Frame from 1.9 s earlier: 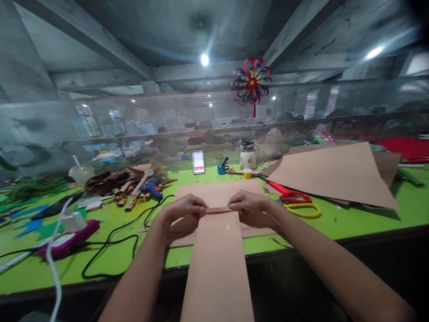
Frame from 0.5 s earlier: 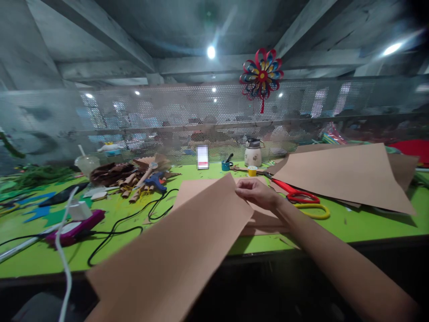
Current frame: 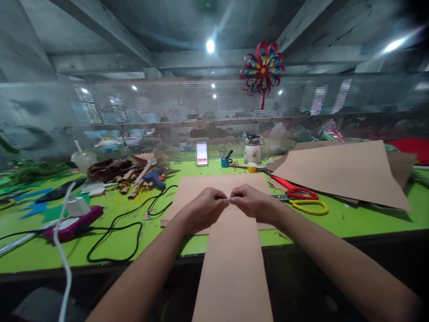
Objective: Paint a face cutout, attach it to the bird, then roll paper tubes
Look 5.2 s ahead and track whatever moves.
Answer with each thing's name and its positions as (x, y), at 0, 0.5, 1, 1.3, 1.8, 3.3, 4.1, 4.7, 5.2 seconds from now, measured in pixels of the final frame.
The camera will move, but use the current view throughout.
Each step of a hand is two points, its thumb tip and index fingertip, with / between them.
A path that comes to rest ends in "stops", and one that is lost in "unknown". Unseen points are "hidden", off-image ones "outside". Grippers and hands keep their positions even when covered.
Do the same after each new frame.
long brown paper strip: (233, 264) (226, 266) (233, 266) (232, 264) (235, 267) (228, 260) (233, 263) (243, 260) (243, 257)
left hand: (231, 203)/(228, 209) (219, 206)/(219, 208) (223, 206)/(223, 208) (223, 206)/(220, 211) (220, 208)/(221, 215) (224, 195)/(209, 200) (229, 201)/(217, 206) (235, 199)/(229, 206) (236, 198)/(231, 205)
right hand: (231, 202)/(233, 205) (229, 206)/(231, 208) (231, 206)/(234, 209) (235, 206)/(236, 210) (243, 209)/(243, 214) (238, 201)/(239, 206) (239, 203)/(237, 207) (238, 197)/(248, 204) (240, 193)/(245, 198)

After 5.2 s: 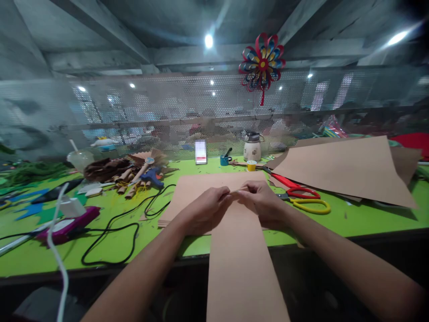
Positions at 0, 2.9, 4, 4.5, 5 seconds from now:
long brown paper strip: (241, 259) (238, 273) (240, 276) (241, 280) (233, 275)
left hand: (234, 197)/(230, 205) (215, 209)/(215, 213) (209, 217)/(210, 215) (208, 214)/(209, 216) (209, 211)/(209, 214)
right hand: (239, 192)/(244, 197) (235, 209)/(235, 211) unknown

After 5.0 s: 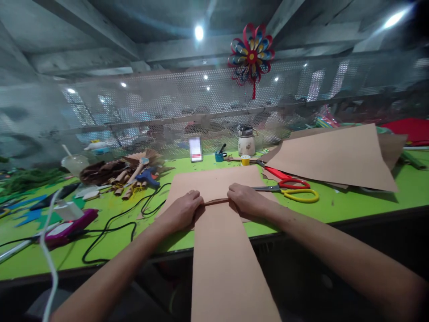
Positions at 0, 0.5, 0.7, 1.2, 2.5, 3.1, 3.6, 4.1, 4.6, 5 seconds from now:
long brown paper strip: (227, 264) (234, 251) (237, 256) (231, 262) (221, 261) (220, 261) (225, 260) (226, 259) (224, 256) (232, 254)
left hand: (202, 207)/(202, 210) (221, 196)/(214, 206) (220, 200)/(214, 208) (221, 204)/(217, 211) (228, 202)/(227, 204) (224, 200)/(227, 203) (224, 199)/(225, 199) (223, 198)/(221, 200) (219, 197)/(223, 200) (215, 198)/(213, 205)

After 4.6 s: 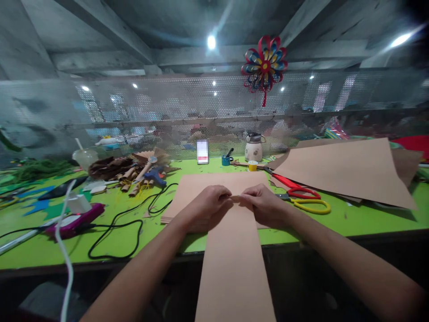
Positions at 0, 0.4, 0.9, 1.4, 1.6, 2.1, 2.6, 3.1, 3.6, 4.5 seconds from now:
long brown paper strip: (234, 262) (242, 261) (251, 262) (251, 263) (245, 263) (253, 264) (252, 265) (244, 264) stops
left hand: (230, 200)/(233, 203) (225, 200)/(222, 208) (225, 202)/(224, 210) (227, 204)/(226, 205) (227, 204)/(227, 205) (227, 202)/(226, 206) (228, 202)/(224, 207) (228, 201)/(221, 207) (233, 204)/(227, 211) (228, 204)/(221, 208)
right hand: (240, 199)/(245, 209) (243, 197)/(242, 206) (244, 196)/(249, 204) (244, 199)/(248, 207) (244, 198)/(247, 205) (244, 198)/(245, 204) (243, 197)/(245, 204) (243, 198)/(253, 206) (244, 198)/(255, 205) (245, 188)/(249, 203)

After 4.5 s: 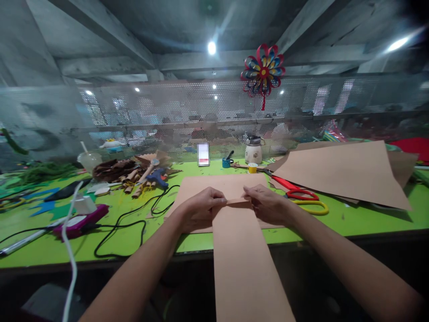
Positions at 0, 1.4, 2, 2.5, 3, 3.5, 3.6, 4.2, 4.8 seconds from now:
long brown paper strip: (245, 264) (239, 259) (236, 246) (206, 246) (242, 252) (238, 263) (239, 264) (242, 265) (245, 265)
left hand: (228, 205)/(221, 209) (237, 209)/(229, 215) (233, 198)/(231, 205) (232, 191)/(235, 197) (230, 202)/(230, 204) (223, 203)/(223, 203) (223, 204)/(222, 204) (228, 203)/(229, 205) (228, 202)/(227, 206)
right hand: (245, 189)/(249, 203) (239, 209)/(243, 216) (245, 206)/(232, 193) (244, 200)/(240, 207) (228, 204)/(236, 206) (234, 203)/(232, 205) (235, 203)/(232, 205) (233, 202)/(232, 205) (237, 205)/(237, 206)

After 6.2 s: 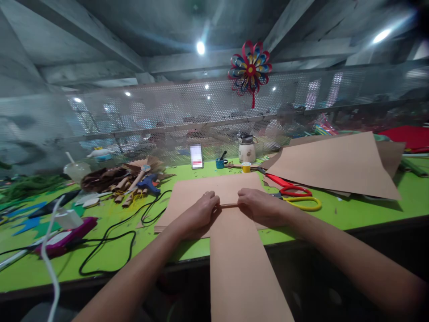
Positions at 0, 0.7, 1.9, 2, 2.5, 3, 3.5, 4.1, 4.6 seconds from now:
long brown paper strip: (243, 266) (244, 265) (242, 255) (242, 256) (238, 256) (232, 256) (233, 264) (242, 252) (240, 249)
left hand: (220, 207)/(219, 212) (222, 211)/(219, 217) (228, 205)/(218, 212) (227, 204)/(222, 212) (226, 203)/(221, 210) (220, 200)/(213, 207) (222, 203)/(220, 207) (221, 196)/(222, 200) (221, 193)/(217, 204)
right hand: (245, 207)/(248, 214) (243, 207)/(245, 213) (237, 203)/(235, 207) (237, 203)/(234, 207) (235, 200)/(236, 203) (222, 193)/(236, 203) (227, 199)/(239, 205) (225, 187)/(237, 195) (225, 187)/(234, 194)

